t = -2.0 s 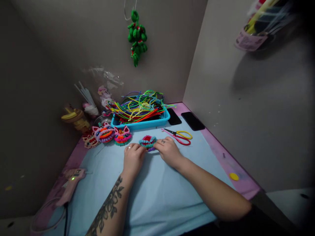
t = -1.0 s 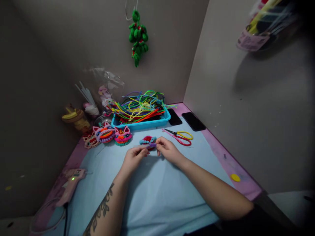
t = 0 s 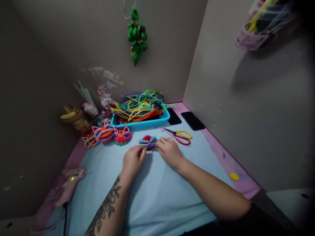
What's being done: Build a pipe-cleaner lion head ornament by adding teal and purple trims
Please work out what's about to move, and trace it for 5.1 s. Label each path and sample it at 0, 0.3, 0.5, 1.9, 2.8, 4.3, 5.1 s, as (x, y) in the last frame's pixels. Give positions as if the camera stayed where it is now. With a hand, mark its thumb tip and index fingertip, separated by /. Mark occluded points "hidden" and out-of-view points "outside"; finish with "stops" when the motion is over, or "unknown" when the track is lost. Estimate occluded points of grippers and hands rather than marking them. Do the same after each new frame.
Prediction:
thin translucent white rod: (147, 146) (146, 151) (146, 153) (145, 143) (146, 150) (146, 144) (146, 151)

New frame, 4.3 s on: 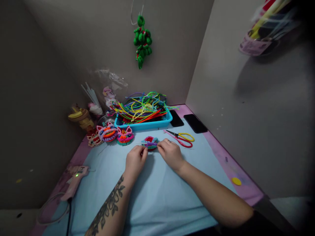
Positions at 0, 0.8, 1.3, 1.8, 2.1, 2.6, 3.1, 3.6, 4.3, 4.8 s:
purple pipe-cleaner coil: (152, 144) (153, 151) (153, 145) (152, 144) (151, 145) (150, 148) (152, 150) (151, 148) stops
thin translucent white rod: (148, 145) (148, 152) (149, 145) (147, 145) (147, 145) (146, 148) (148, 149) (147, 147) stops
left hand: (146, 149)/(147, 152) (145, 148)/(144, 154) (148, 148)/(149, 155) (147, 148)/(148, 152) (146, 147)/(148, 151) (143, 143)/(143, 154) (148, 150)/(147, 158) (148, 149)/(149, 149) (148, 147)/(149, 150) unknown
right hand: (159, 145)/(158, 148) (160, 146)/(160, 148) (159, 144)/(160, 145) (160, 145)/(158, 148) (160, 146)/(158, 149) (158, 149)/(154, 151) (154, 152)/(150, 149) (155, 149)/(152, 150) (155, 149)/(154, 148) (156, 148)/(155, 148)

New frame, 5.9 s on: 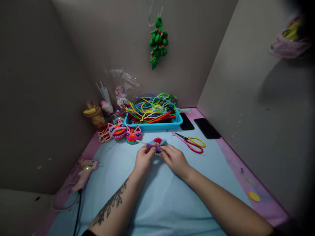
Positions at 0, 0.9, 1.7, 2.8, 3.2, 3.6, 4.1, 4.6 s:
purple pipe-cleaner coil: (153, 147) (143, 143) (144, 141) (145, 138) (153, 149) (153, 148) (153, 147) (147, 144)
thin translucent white rod: (147, 144) (154, 151) (153, 152) (163, 133) stops
left hand: (156, 147)/(156, 145) (145, 141)/(143, 140) (148, 142)/(147, 141) (145, 142)/(142, 137) (155, 148)/(154, 146) (163, 157)/(165, 150) (153, 147)/(157, 147) (147, 144)/(147, 142)
right hand: (162, 152)/(159, 149) (159, 157)/(165, 162) (157, 158)/(163, 163) (180, 136)/(181, 144) (172, 142)/(171, 137) (162, 154)/(163, 154) (160, 135)/(161, 140) (131, 117)/(130, 114)

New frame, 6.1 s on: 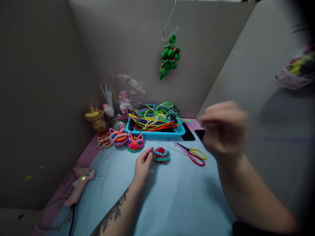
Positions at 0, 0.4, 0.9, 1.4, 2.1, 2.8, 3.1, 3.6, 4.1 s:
purple pipe-cleaner coil: (153, 151) (161, 161) (165, 164) (161, 166) (161, 165) (162, 166) (160, 163) (161, 165) (162, 165)
long purple pipe cleaner: (261, 139) (171, 161) (225, 201) (226, 202) (226, 200) (208, 184) (219, 195) (219, 194) (225, 199)
left hand: (153, 153)/(153, 149) (164, 162)/(163, 157) (164, 165)/(166, 161) (169, 166)/(169, 161) (168, 165)/(167, 163) (169, 166)/(168, 164) (167, 162)/(165, 161) (168, 164)/(167, 163) (168, 164)/(168, 163)
right hand: (193, 131)/(186, 131) (173, 162)/(168, 160) (169, 163)/(169, 165) (171, 164)/(171, 167) (171, 163)/(172, 166) (172, 162)/(170, 163) (173, 163)/(167, 156) (170, 163)/(168, 161) (170, 163)/(169, 162)

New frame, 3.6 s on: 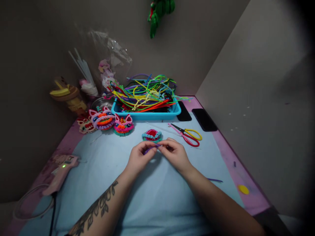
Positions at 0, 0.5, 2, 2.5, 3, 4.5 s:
long purple pipe cleaner: (211, 179) (217, 185) (214, 184) (220, 187) (218, 185) hidden

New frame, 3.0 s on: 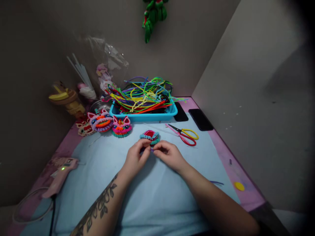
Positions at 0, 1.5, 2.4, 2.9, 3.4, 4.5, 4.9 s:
long purple pipe cleaner: (213, 182) hidden hidden (192, 159) (196, 167) (199, 168) (225, 188)
left hand: (149, 149)/(151, 144) (151, 150)/(154, 150) (150, 149)/(152, 150) (151, 148)/(147, 145) (152, 150)/(152, 145) (150, 150)/(154, 147) (151, 152)/(155, 151)

